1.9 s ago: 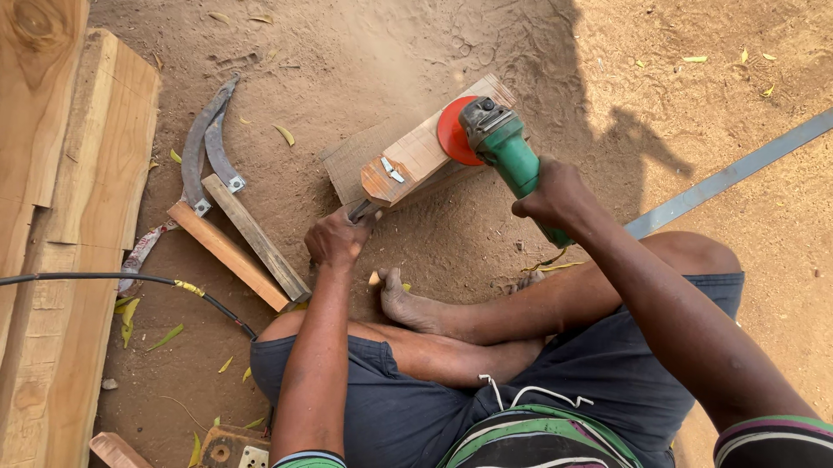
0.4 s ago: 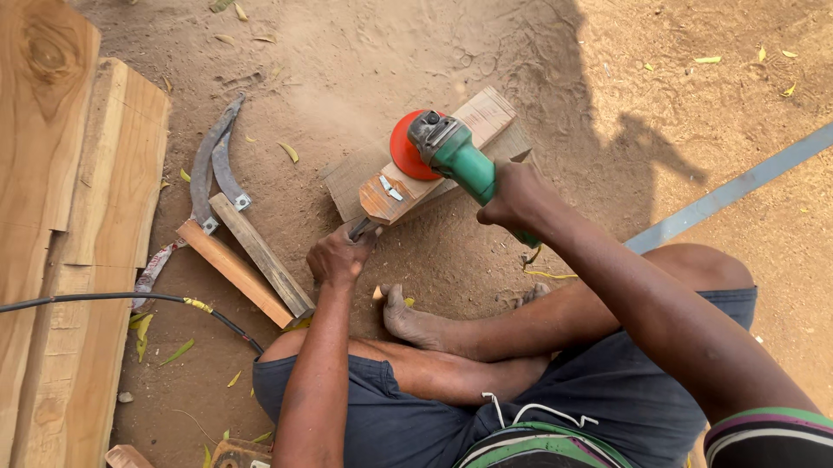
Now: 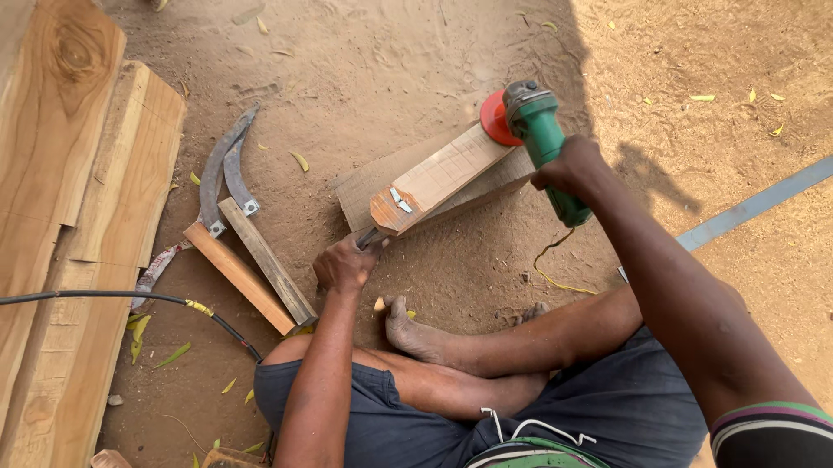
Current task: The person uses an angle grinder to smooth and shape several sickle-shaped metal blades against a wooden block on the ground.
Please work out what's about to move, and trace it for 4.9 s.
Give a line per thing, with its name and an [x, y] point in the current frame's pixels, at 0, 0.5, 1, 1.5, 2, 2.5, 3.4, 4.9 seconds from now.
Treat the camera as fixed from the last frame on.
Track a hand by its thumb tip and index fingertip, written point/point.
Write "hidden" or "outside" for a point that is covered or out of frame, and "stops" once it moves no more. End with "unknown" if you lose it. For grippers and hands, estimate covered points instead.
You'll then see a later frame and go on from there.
green angle grinder with red disc: [540, 137] [496, 152] [556, 172] [556, 181] [508, 148] [554, 140] [556, 137] [518, 142]
right hand: [535, 188]/[556, 168] [507, 201]/[519, 179] [566, 212]/[573, 194] [568, 226]/[572, 206] [511, 195]/[523, 174] [546, 188]/[565, 171] [550, 184]/[574, 168] [525, 186]/[542, 165]

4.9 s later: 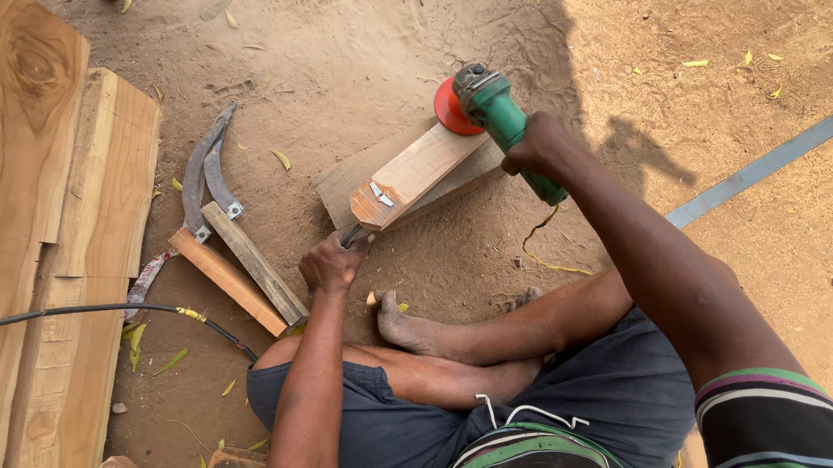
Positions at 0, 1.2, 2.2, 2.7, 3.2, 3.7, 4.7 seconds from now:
green angle grinder with red disc: [502, 124] [512, 184] [528, 126] [544, 106] [561, 136] [557, 146] [450, 210]
curved blade with wide pale wooden base: [415, 173] [441, 205] [439, 182] [437, 177] [434, 178] [429, 169] [424, 151]
left hand: [379, 230]/[347, 249] [390, 264]/[389, 256] [384, 263]/[381, 258] [385, 264]/[377, 256] [381, 261]/[378, 257] [397, 256]/[381, 267] [392, 236]/[387, 253]
right hand: [511, 169]/[528, 146] [539, 237]/[541, 193] [546, 173]/[556, 151] [546, 145]/[555, 135] [562, 169]/[561, 165] [558, 190]/[565, 177] [482, 252]/[486, 221]

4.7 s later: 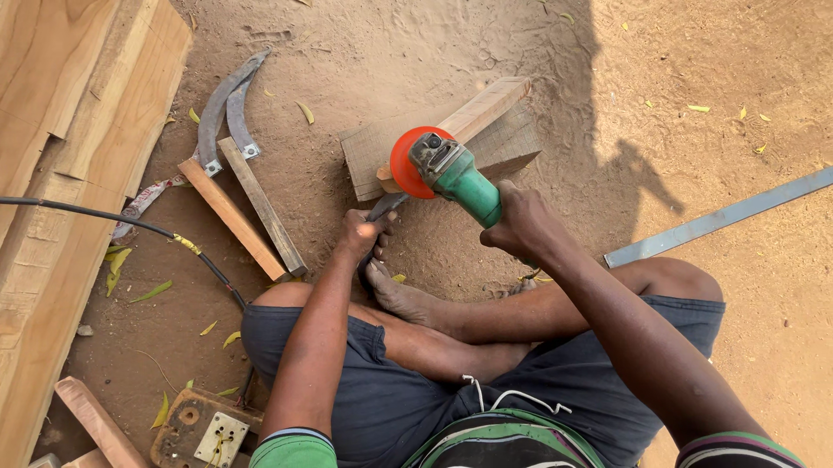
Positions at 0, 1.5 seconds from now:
green angle grinder with red disc: [469, 190] [558, 158]
curved blade with wide pale wooden base: [449, 134] [415, 124]
left hand: [401, 209]/[392, 227] [369, 192]/[369, 206]
right hand: [491, 235]/[499, 207] [546, 192]/[553, 188]

